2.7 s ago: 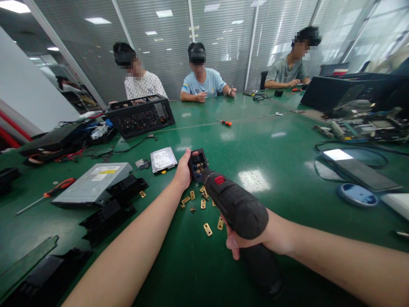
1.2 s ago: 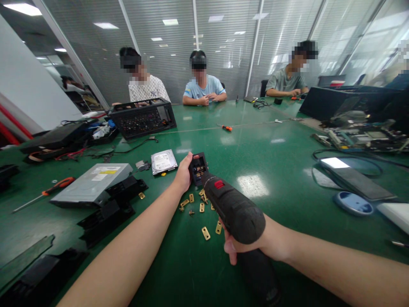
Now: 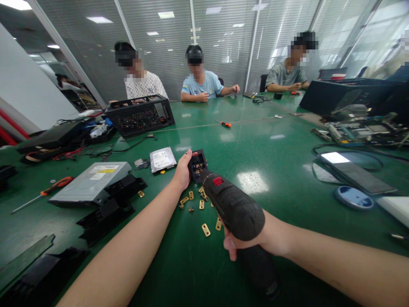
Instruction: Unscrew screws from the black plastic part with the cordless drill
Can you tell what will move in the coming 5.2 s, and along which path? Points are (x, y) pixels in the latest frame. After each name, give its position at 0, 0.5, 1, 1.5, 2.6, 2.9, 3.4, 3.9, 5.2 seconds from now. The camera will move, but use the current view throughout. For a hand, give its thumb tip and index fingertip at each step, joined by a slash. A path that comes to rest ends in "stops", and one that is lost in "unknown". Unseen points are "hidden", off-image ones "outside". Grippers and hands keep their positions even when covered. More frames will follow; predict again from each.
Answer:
left hand: (190, 146)/(198, 154) (196, 153)/(197, 154) (197, 159)/(196, 154) (196, 165)/(196, 155) (197, 154)/(196, 155) stops
right hand: (224, 258)/(228, 243) (223, 257)/(229, 243) (223, 257)/(229, 240) (225, 257)/(228, 243) (222, 258)/(227, 241) (222, 262)/(226, 240) (220, 260)/(225, 239) (219, 255)/(223, 239) (222, 257)/(225, 234)

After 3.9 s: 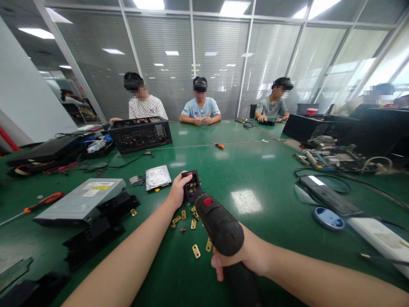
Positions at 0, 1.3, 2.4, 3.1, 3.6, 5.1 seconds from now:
left hand: (194, 176)/(192, 175) (192, 174)/(192, 175) (188, 169)/(193, 173) (192, 174)/(194, 175) (195, 177)/(194, 176) (186, 166)/(194, 175)
right hand: (209, 274)/(214, 260) (211, 276)/(215, 254) (209, 281)/(210, 252) (206, 277)/(205, 245) (207, 279)/(209, 250) (206, 267)/(210, 251)

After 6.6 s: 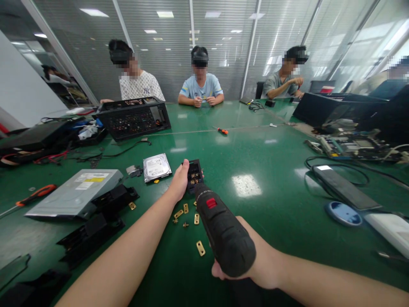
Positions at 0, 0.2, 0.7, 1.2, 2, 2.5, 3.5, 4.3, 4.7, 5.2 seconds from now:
right hand: (208, 296)/(215, 254) (210, 290)/(213, 251) (213, 291)/(217, 258) (212, 294)/(215, 257) (210, 293)/(214, 247) outside/(205, 248) outside/(206, 252) (219, 306)/(212, 256) (216, 304)/(214, 256) (216, 297)/(215, 255)

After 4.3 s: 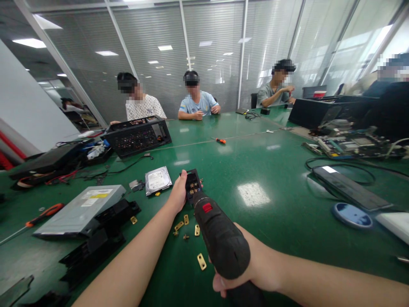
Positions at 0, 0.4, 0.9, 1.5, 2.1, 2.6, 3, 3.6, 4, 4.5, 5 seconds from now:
right hand: outside/(211, 267) outside/(213, 267) outside/(215, 266) (212, 305)/(215, 267) outside/(217, 270) outside/(217, 272) (213, 305)/(216, 270) outside/(217, 271) stops

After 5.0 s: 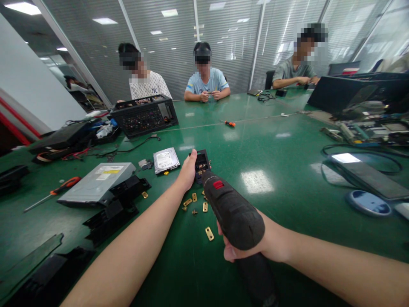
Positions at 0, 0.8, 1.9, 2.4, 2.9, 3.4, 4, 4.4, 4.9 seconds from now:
black cordless drill: (235, 215) (237, 214) (239, 213) (238, 212) (236, 212) (234, 213) (225, 214) stops
right hand: (222, 271)/(226, 241) (225, 268)/(223, 242) (227, 272)/(221, 239) (225, 270)/(223, 243) (224, 268)/(221, 241) (222, 269)/(225, 243) (221, 281)/(215, 228) (222, 276)/(219, 230) (222, 276)/(221, 232)

